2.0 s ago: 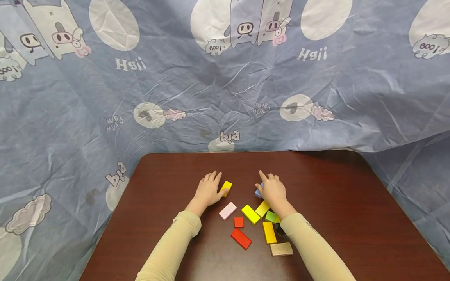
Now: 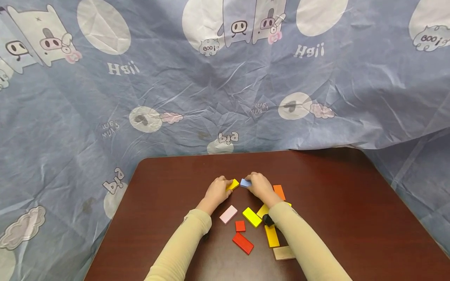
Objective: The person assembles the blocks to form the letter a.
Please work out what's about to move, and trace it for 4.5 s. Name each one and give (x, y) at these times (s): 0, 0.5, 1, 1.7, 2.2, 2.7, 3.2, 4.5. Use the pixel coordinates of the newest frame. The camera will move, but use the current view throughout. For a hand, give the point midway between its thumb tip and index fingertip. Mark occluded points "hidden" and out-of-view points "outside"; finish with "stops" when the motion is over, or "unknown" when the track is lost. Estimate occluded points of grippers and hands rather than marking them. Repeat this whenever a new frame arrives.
long yellow block: (284, 213) (284, 213) (284, 213) (284, 213) (284, 213) (281, 213) (285, 215) (262, 193)
right hand: (252, 184) (252, 182) (252, 181) (268, 175) (289, 191) (292, 208) (293, 213) (267, 196)

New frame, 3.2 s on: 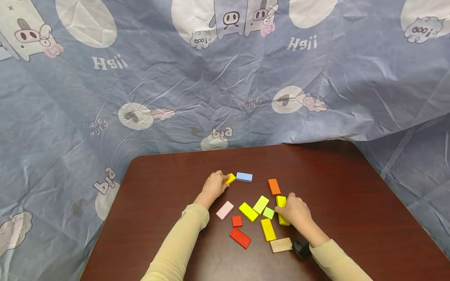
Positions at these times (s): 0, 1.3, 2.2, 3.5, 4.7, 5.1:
long yellow block: (283, 211) (258, 189) stops
bright yellow rectangular block: (249, 212) (249, 212) (249, 212) (249, 212) (245, 201) (249, 204)
left hand: (234, 180) (234, 180) (234, 179) (237, 181) (249, 202) (253, 206)
right hand: (289, 206) (263, 191) (264, 184) (262, 194) stops

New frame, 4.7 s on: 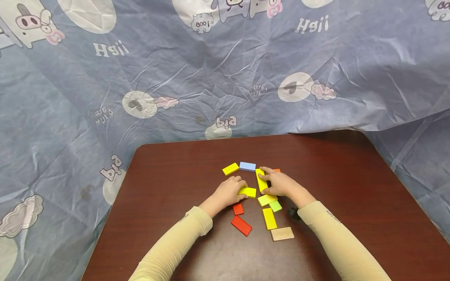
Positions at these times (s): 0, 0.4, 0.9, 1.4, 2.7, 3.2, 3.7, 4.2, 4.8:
pink block: hidden hidden hidden (227, 199) (233, 198) (236, 197) stops
left hand: (252, 193) (255, 197) (257, 199) (238, 184) (236, 197) stops

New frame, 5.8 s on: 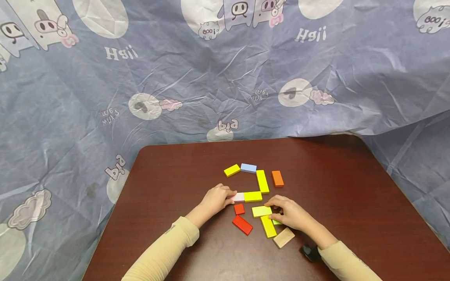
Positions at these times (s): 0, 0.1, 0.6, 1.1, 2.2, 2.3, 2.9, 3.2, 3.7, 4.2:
small green square block: (276, 222) (276, 222) (276, 217) (279, 201) (267, 196) stops
right hand: (272, 213) (273, 213) (283, 221) (284, 205) (273, 200) (273, 200) (273, 198) (271, 194) stops

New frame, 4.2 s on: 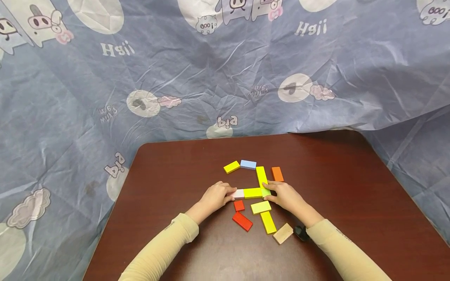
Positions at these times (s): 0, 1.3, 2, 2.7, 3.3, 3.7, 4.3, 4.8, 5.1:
red rectangular block: (243, 221) (243, 221) (242, 225) (245, 225) (221, 200) (220, 200) (222, 206) stops
left hand: (241, 194) (249, 207) (250, 225) (252, 225) (227, 202) (225, 203) (228, 202) stops

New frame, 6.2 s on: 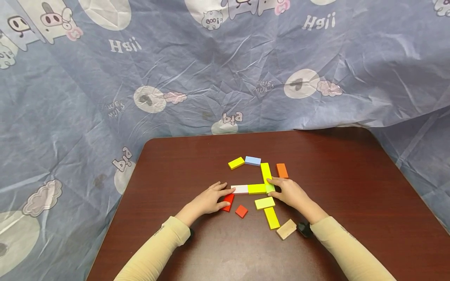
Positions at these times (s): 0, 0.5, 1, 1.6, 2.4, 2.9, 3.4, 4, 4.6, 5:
right hand: (273, 187) (273, 191) (264, 205) (269, 209) (277, 203) (276, 202) (276, 201) (286, 190) (293, 172) (289, 172)

